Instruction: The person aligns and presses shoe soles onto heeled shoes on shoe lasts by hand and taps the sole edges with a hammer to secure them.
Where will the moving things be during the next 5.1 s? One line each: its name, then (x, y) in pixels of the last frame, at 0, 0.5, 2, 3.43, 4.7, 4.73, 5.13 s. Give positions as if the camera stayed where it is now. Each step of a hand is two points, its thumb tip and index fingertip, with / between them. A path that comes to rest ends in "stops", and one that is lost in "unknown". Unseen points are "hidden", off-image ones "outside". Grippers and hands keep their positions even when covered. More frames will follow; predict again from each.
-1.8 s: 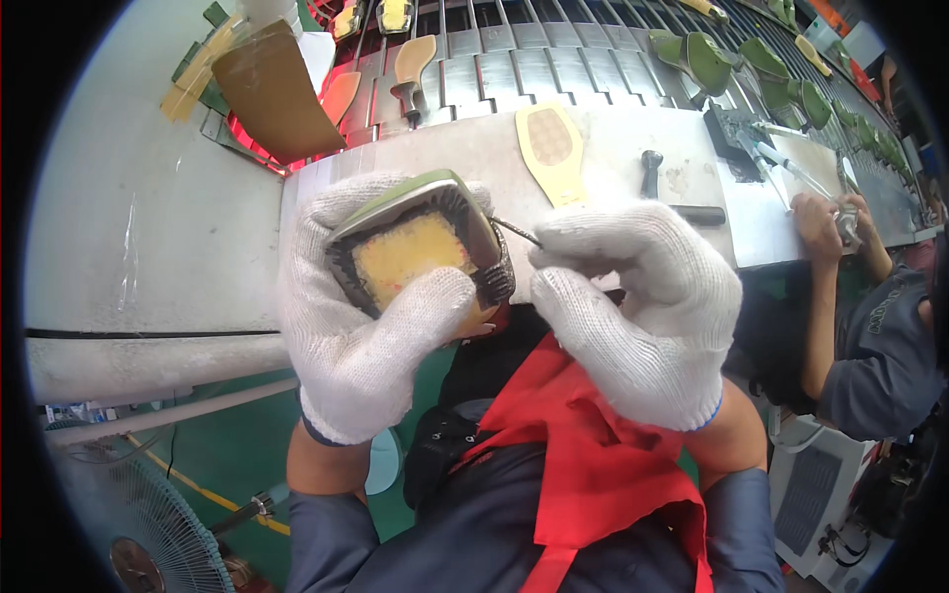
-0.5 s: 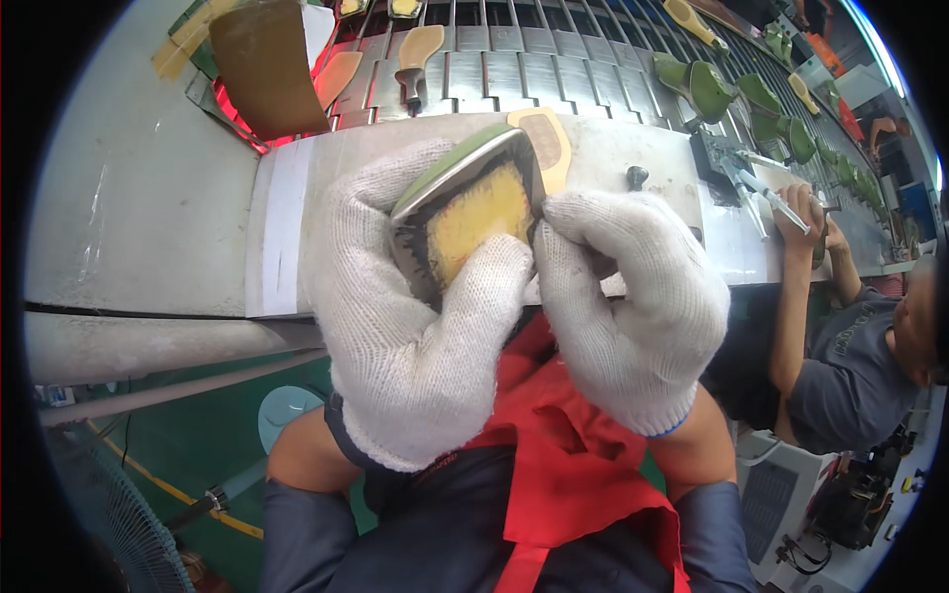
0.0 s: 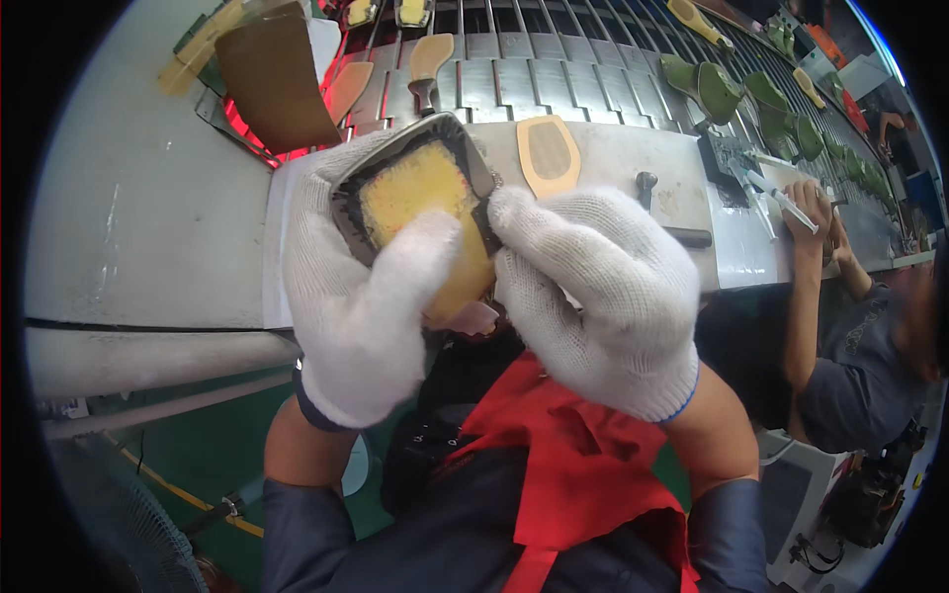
green shoe on a last: (423, 215) (407, 243) (456, 228) (412, 238) (415, 198) (415, 189) (407, 202)
left hand: (428, 217)/(403, 135) (403, 240)/(390, 144) (472, 255)/(442, 139) (407, 227)/(434, 131) (424, 204)/(436, 135) (420, 195)/(432, 129) (394, 147)/(429, 106)
right hand: (525, 250)/(502, 192) (506, 219)/(488, 203) (536, 233)/(543, 207) (468, 241)/(505, 195) (477, 196)/(478, 150) (470, 192)/(478, 166) (459, 149)/(441, 131)

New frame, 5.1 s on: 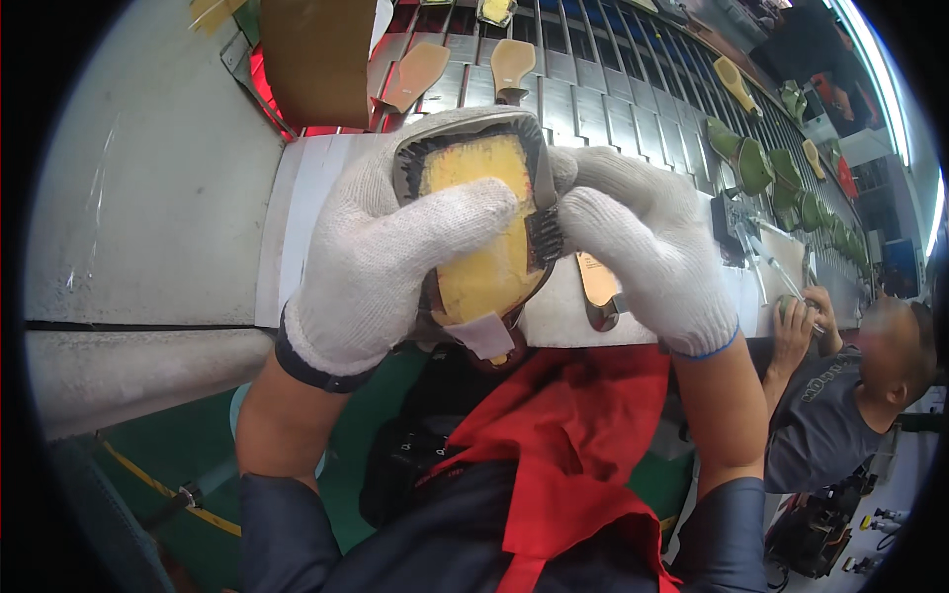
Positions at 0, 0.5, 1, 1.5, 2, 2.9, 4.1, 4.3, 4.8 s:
green shoe on a last: (482, 237) (510, 227) (520, 226) (547, 231) (605, 226) (611, 253) (598, 254) (585, 253) (548, 276)
tan sole with metallic heel: (596, 279) (596, 279) (594, 219) (593, 360) (582, 325) (580, 325) (653, 252) (631, 256) (509, 358)
left hand: (496, 180)/(523, 136) (529, 184)/(544, 131) (519, 133)/(533, 93) (542, 141)/(558, 95) (621, 238)/(624, 159) (649, 382)/(639, 200) (656, 171)/(657, 113) (643, 194)/(637, 120) (524, 265)/(490, 232)
right hand: (556, 197)/(523, 164) (568, 199)/(551, 169) (598, 265)/(617, 240) (624, 381)/(598, 364) (590, 366)/(565, 359) (558, 370)/(539, 360) (664, 234)/(622, 229) (638, 251)/(601, 260) (523, 383)/(534, 387)

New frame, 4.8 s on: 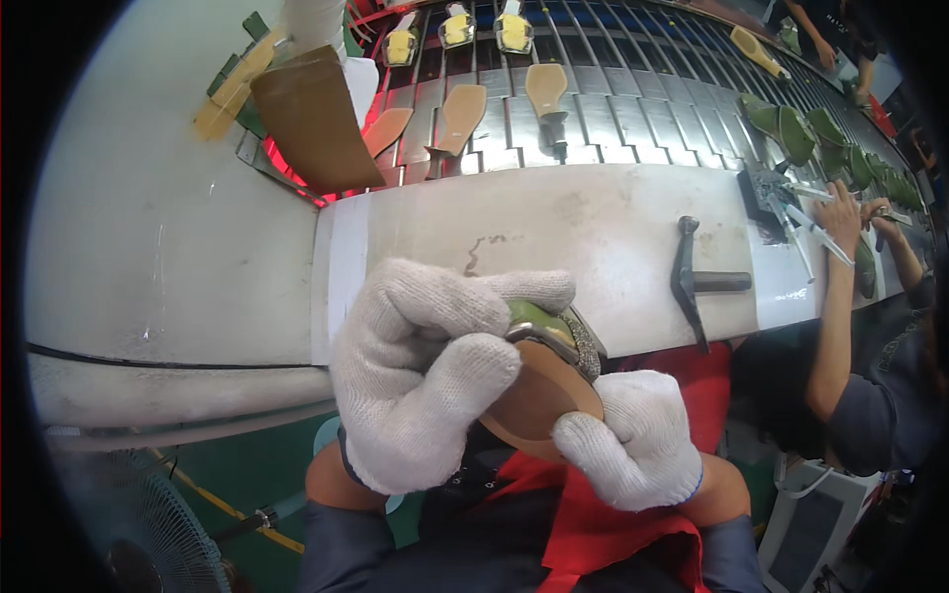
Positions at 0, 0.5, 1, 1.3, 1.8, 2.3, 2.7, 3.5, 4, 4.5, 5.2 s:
green shoe on a last: (552, 329) (522, 334) (569, 287) (575, 283) (591, 275) (582, 301) (573, 304) (556, 310) (560, 296) (572, 298) (583, 307)
tan sole with metallic heel: (537, 403) (471, 396) (528, 349) (541, 350) (561, 340) (615, 342) (604, 336) (587, 332) (582, 379) (614, 302) (623, 302)
left hand: (494, 343)/(476, 304) (428, 326)/(434, 284) (497, 337)/(504, 301) (519, 338)/(531, 307) (539, 333)/(544, 309) (653, 231)/(637, 194) (573, 200)/(614, 222) (559, 200)/(586, 211) (558, 266)/(573, 227) (616, 174)/(624, 166) (634, 190)/(641, 180)
right hand: (546, 428)/(564, 428) (508, 419)/(538, 409) (575, 359)/(576, 337) (576, 357)/(580, 335) (579, 350)/(589, 331) (717, 301)/(740, 245) (619, 309)/(612, 261) (604, 272)/(598, 235) (579, 312)/(575, 253) (611, 211)/(626, 187) (603, 240)/(603, 220)

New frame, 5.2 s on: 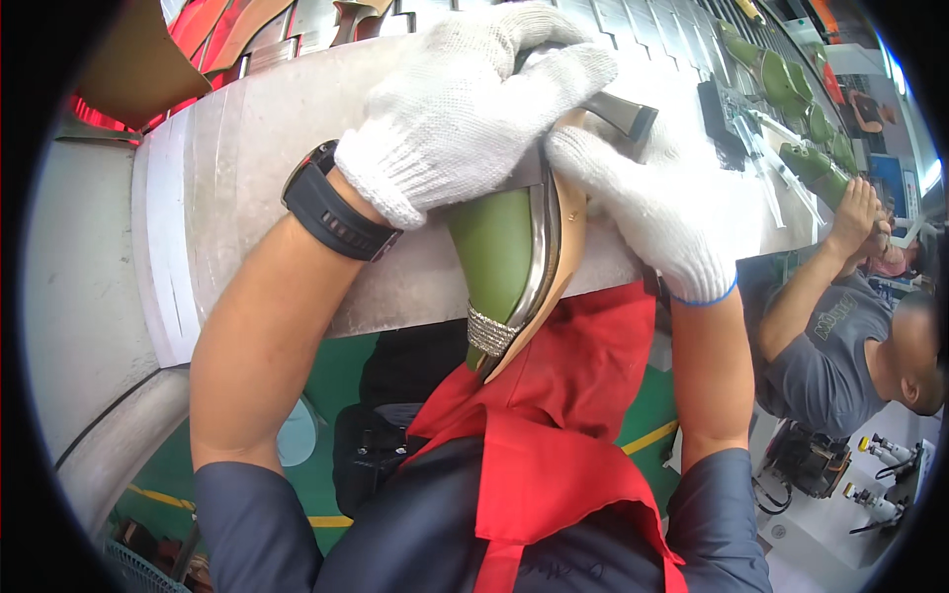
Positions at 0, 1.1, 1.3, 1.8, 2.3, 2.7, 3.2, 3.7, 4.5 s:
green shoe on a last: (501, 237) (467, 223) (384, 195) (438, 220) (436, 205) (450, 214) (461, 190) (495, 171) (522, 165)
tan sole with metallic heel: (564, 230) (534, 233) (451, 209) (451, 263) (451, 279) (466, 343) (503, 317) (527, 229) (552, 174)
dark cobbler's hammer: (646, 198) (646, 198) (646, 198) (646, 198) (646, 198) (645, 201) (644, 206) (642, 211) (688, 192)
left hand: (598, 70)/(598, 59) (422, 103)/(426, 16) (394, 272)/(345, 168) (449, 301)/(419, 207) (467, 314)/(435, 229) (488, 329)/(450, 244) (527, 328)/(476, 215) (466, 257)/(444, 205) (486, 238)/(536, 84)
right hand: (541, 139)/(534, 107) (484, 155)/(522, 129) (489, 217)/(501, 135) (483, 250)/(449, 154) (477, 291)/(448, 169) (500, 291)/(466, 174) (520, 254)/(483, 150) (672, 215)/(644, 161) (670, 174)/(609, 141)

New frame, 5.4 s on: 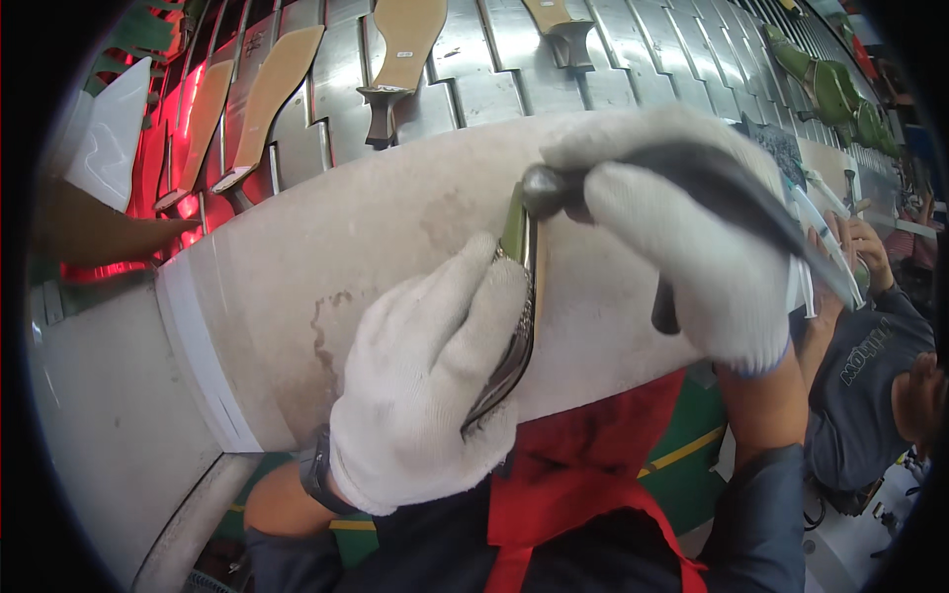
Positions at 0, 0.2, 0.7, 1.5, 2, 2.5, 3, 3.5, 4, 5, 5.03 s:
green shoe on a last: (507, 319) (506, 339) (504, 339) (474, 358) (466, 350) (466, 355) (519, 321) (408, 338) (569, 553) (393, 416) (393, 415)
tan sole with metallic heel: (535, 304) (530, 332) (527, 324) (490, 384) (491, 381) (482, 391) (534, 353) (475, 314) (606, 543) (455, 416) (455, 416)
dark cobbler's hammer: (682, 185) (679, 264) (634, 435) (546, 489) (546, 493) (524, 511) (694, 381) (675, 297) outside (573, 525) (571, 527)
left hand: (477, 376)/(513, 265) (470, 375)/(507, 252) (493, 370)/(506, 263) (471, 407)/(467, 285) (473, 421)/(436, 302) (468, 421)/(436, 306) (511, 363)/(491, 207) (484, 375)/(397, 150) (632, 511)/(727, 562) (482, 450)/(426, 475) (480, 452)/(429, 474)
right hand: (617, 208)/(574, 161) (611, 261)/(570, 200) (569, 411)/(556, 376) (492, 473)/(486, 446) (501, 473)/(481, 451) (484, 482)/(461, 464) (612, 348)/(594, 311) (610, 232)/(585, 222) outside (536, 514)/(536, 487) (539, 518)/(538, 491)

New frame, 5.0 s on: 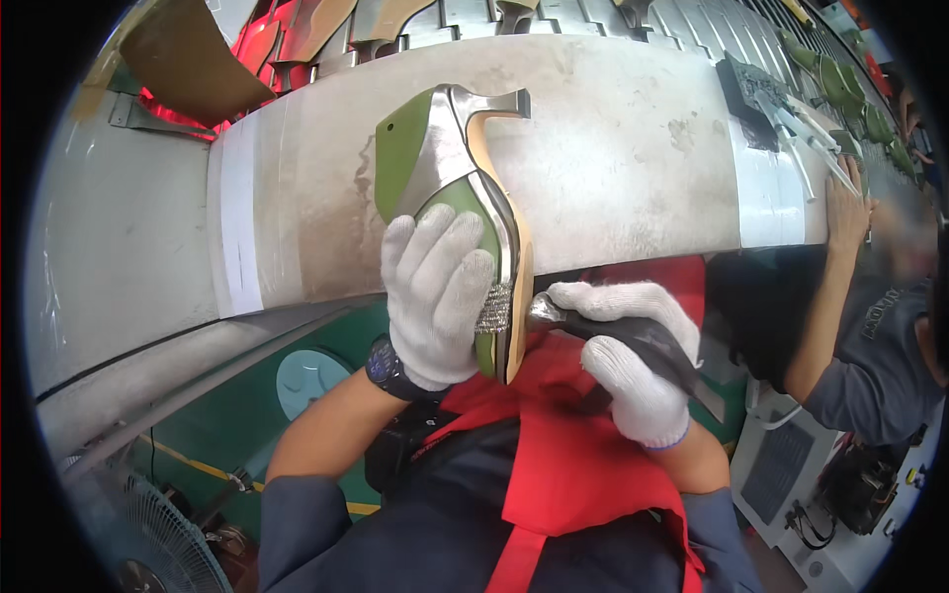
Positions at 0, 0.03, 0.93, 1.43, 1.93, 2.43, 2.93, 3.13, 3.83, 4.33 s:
green shoe on a last: (452, 208) (453, 207) (466, 199) (464, 197) (470, 209) (467, 217) (486, 242) (472, 236) (470, 201) (471, 195)
tan sole with metallic heel: (512, 215) (511, 214) (522, 184) (519, 186) (515, 190) (518, 199) (542, 214) (529, 210) (511, 167) (522, 188)
dark cobbler's hammer: (630, 338) (629, 336) (613, 400) (614, 437) (627, 341) (614, 198) (585, 149) (587, 143) (614, 129) (767, 240)
left hand: (523, 296)/(479, 244) (522, 295)/(482, 246) (524, 283)/(524, 260) (539, 284)/(513, 249) (517, 290)/(505, 268) (527, 301)/(505, 289) (542, 332)/(535, 324) (539, 323)/(528, 318) (534, 284)/(517, 273) (531, 285)/(518, 259)
right hand: (584, 345)/(587, 295) (588, 346)/(590, 293) (551, 388)/(536, 345) (555, 437)/(551, 398) (568, 361)/(588, 299) (568, 231)/(590, 201) (547, 189)/(559, 156) (522, 194)/(536, 163) (552, 175)/(538, 150) (659, 205)/(697, 109)

